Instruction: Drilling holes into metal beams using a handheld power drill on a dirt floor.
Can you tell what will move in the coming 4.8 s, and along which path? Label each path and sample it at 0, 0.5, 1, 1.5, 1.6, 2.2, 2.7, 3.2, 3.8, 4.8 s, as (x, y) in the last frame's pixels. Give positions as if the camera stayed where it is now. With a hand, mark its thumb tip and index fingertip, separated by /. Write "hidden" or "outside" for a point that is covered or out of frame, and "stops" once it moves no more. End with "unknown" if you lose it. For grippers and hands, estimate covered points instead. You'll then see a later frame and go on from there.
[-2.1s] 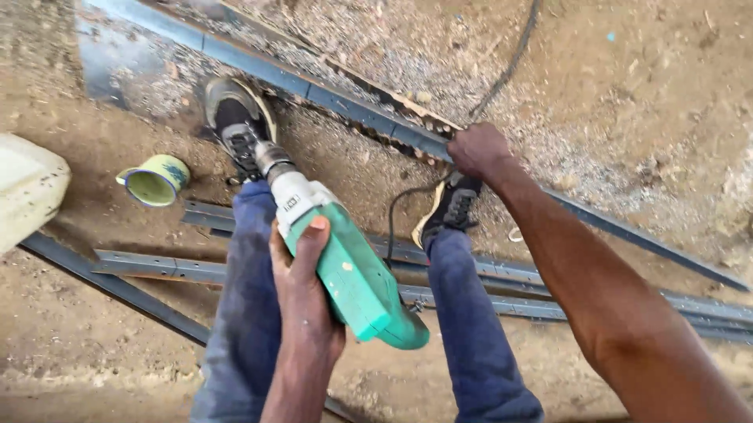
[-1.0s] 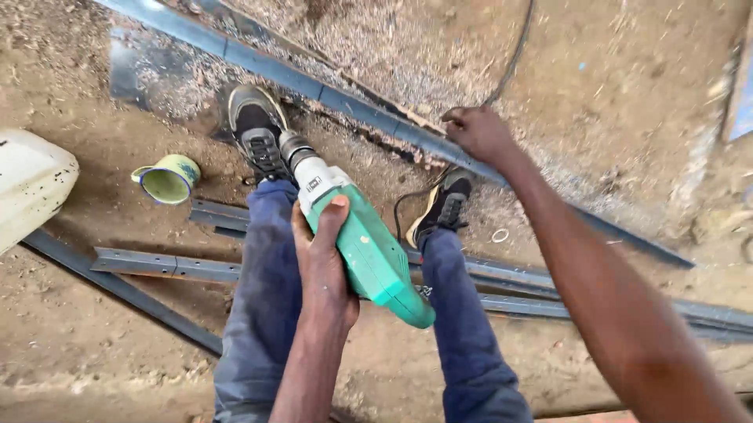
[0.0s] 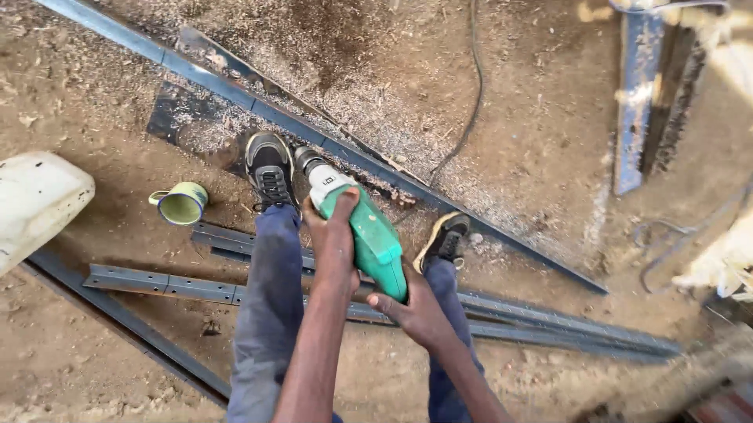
green and silver power drill: (362, 226) (440, 275) (460, 252) (461, 253) (461, 254) (446, 248) (456, 246) (465, 245) (468, 243) (473, 240)
left hand: (354, 192)/(320, 189) (451, 252)/(424, 244) (468, 229)/(440, 226) (472, 231)/(447, 228) (470, 231)/(450, 230) (454, 260)/(428, 250) (447, 253)/(443, 248) (459, 253)/(459, 246) (459, 251)/(460, 247) (467, 243)/(468, 240)
right hand: (368, 294)/(376, 253) (434, 317)/(455, 288) (460, 289)/(472, 264) (458, 293)/(471, 267) (459, 292)/(477, 265) (438, 307)/(458, 264) (457, 294)/(467, 261) (464, 293)/(475, 261) (471, 291)/(480, 258) (471, 285)/(480, 252)

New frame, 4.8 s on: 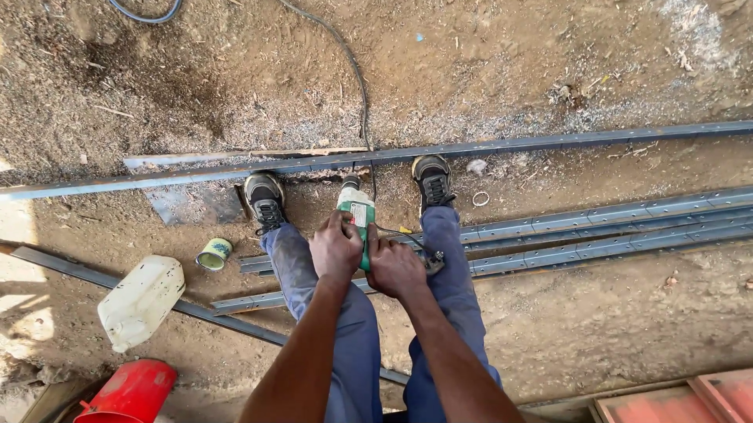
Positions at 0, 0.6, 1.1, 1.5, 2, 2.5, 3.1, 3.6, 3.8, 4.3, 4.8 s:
right hand: (369, 263)/(373, 224) (369, 262)/(373, 223) (368, 264)/(374, 223) (368, 262)/(373, 222) (377, 259)/(377, 222) (347, 267)/(357, 230) (359, 261)/(363, 228) (366, 258)/(368, 224) (368, 257)/(370, 223) (373, 251)/(372, 219) (374, 249)/(372, 217)

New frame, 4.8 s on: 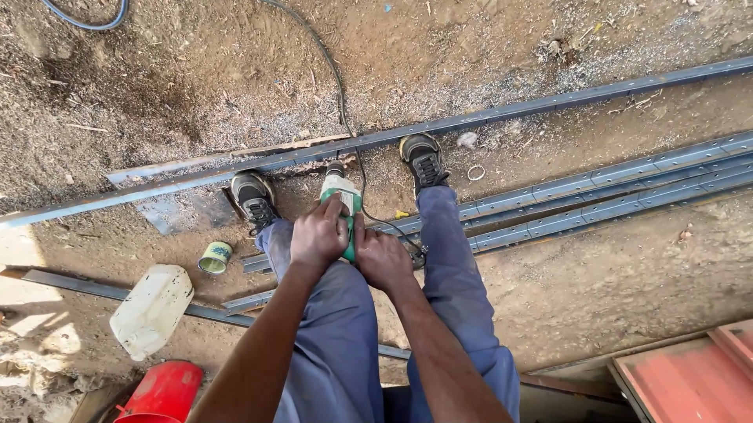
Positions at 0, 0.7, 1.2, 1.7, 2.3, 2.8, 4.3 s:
green and silver power drill: (341, 204) (342, 204) (342, 204) (341, 204) (342, 203) (336, 217) (333, 238)
left hand: (338, 218)/(344, 218) (338, 216)/(343, 217) (339, 216)/(344, 216) (337, 215)/(343, 216) (336, 216)/(341, 217) (360, 218)/(334, 220) (354, 230)/(324, 229)
right hand: (365, 245)/(360, 213) (366, 243)/(360, 212) (366, 241)/(359, 210) (366, 241)/(359, 210) (368, 241)/(359, 210) (357, 256)/(354, 230) (353, 290)/(351, 242)

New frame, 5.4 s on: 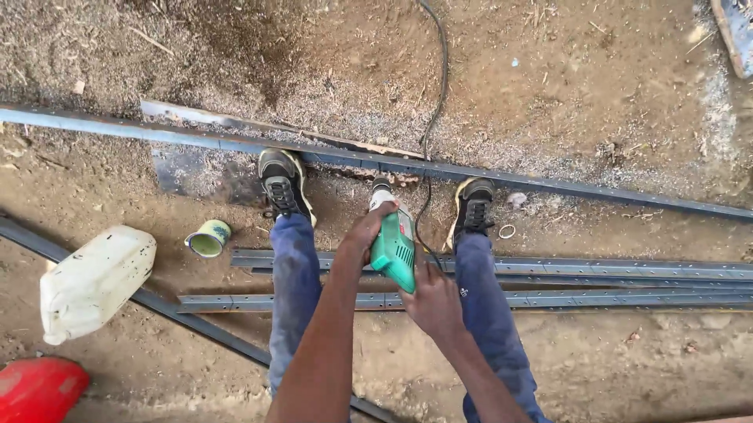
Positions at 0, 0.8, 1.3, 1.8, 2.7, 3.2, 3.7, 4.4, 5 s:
green and silver power drill: (392, 237) (391, 232) (393, 230) (400, 224) (390, 217) (394, 215) (400, 213) (403, 216) (406, 209)
left hand: (403, 209)/(391, 220) (403, 203)/(383, 209) (377, 237)/(381, 233) (411, 241)/(412, 235) (397, 231)/(401, 229) (400, 230)/(404, 224) (395, 226)/(399, 222) (400, 222)/(402, 222) (402, 219)/(401, 219)
right hand: (396, 287)/(415, 259) (397, 285)/(414, 239) (404, 288)/(411, 242) (413, 283)/(416, 240) (399, 270)/(400, 243) (404, 266)/(406, 234) (418, 258)/(416, 229) (431, 275)/(419, 232) (424, 276)/(417, 230)

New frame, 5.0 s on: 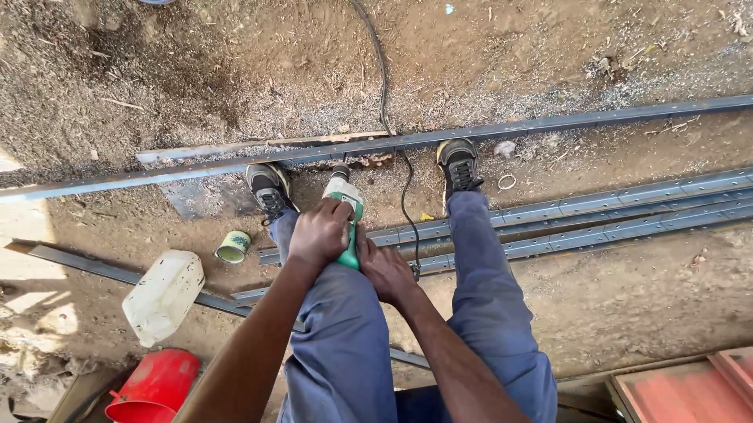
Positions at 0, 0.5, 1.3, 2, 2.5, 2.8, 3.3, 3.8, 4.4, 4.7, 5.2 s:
green and silver power drill: (345, 209) (342, 208) (343, 207) (344, 205) (345, 205) (345, 205) (347, 203) (339, 225) (317, 245) (310, 239) (312, 235)
left hand: (344, 219)/(344, 219) (347, 217)/(346, 215) (350, 218)/(348, 214) (349, 216)/(349, 211) (346, 214)/(347, 209) (347, 213)/(347, 209) (349, 210)/(348, 206) (350, 216)/(339, 220) (324, 240)/(319, 240) (313, 235)/(308, 235) (314, 234)/(305, 235)
right hand: (370, 268)/(358, 227) (367, 268)/(357, 224) (364, 269)/(359, 222) (366, 267)/(361, 222) (366, 265)/(359, 219) (368, 263)/(360, 219) (380, 255)/(363, 217) (367, 273)/(357, 241) (339, 297)/(334, 250) (331, 289)/(328, 241) (335, 286)/(332, 241)

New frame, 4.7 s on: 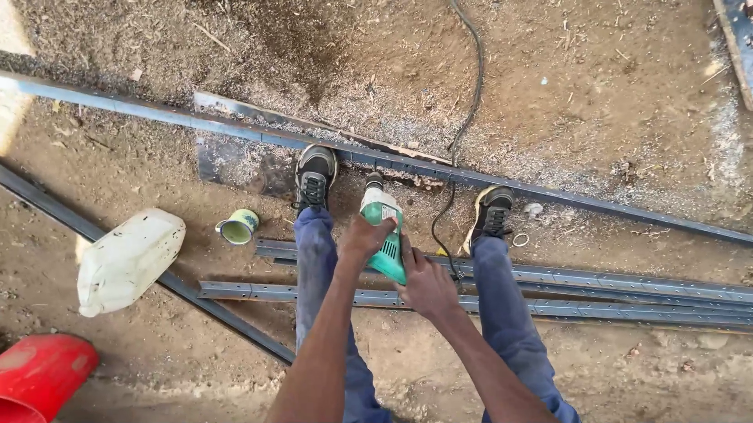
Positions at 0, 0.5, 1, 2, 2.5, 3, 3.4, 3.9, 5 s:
green and silver power drill: (382, 228) (386, 224) (389, 223) (393, 219) (392, 219) (390, 218) (388, 218) (388, 217) (386, 202)
left hand: (395, 223)/(372, 226) (397, 222)/(369, 224) (397, 218)/(370, 221) (406, 216)/(376, 219) (405, 217)/(375, 221) (404, 214)/(371, 219) (393, 214)/(365, 219) (385, 214)/(383, 209) (378, 201)/(383, 198)
right hand: (391, 284)/(402, 235) (394, 282)/(405, 236) (398, 280)/(408, 234) (403, 276)/(411, 230) (404, 275)/(411, 230) (403, 274)/(409, 228) (401, 273)/(408, 229) (399, 274)/(401, 230) (405, 258)/(396, 215)

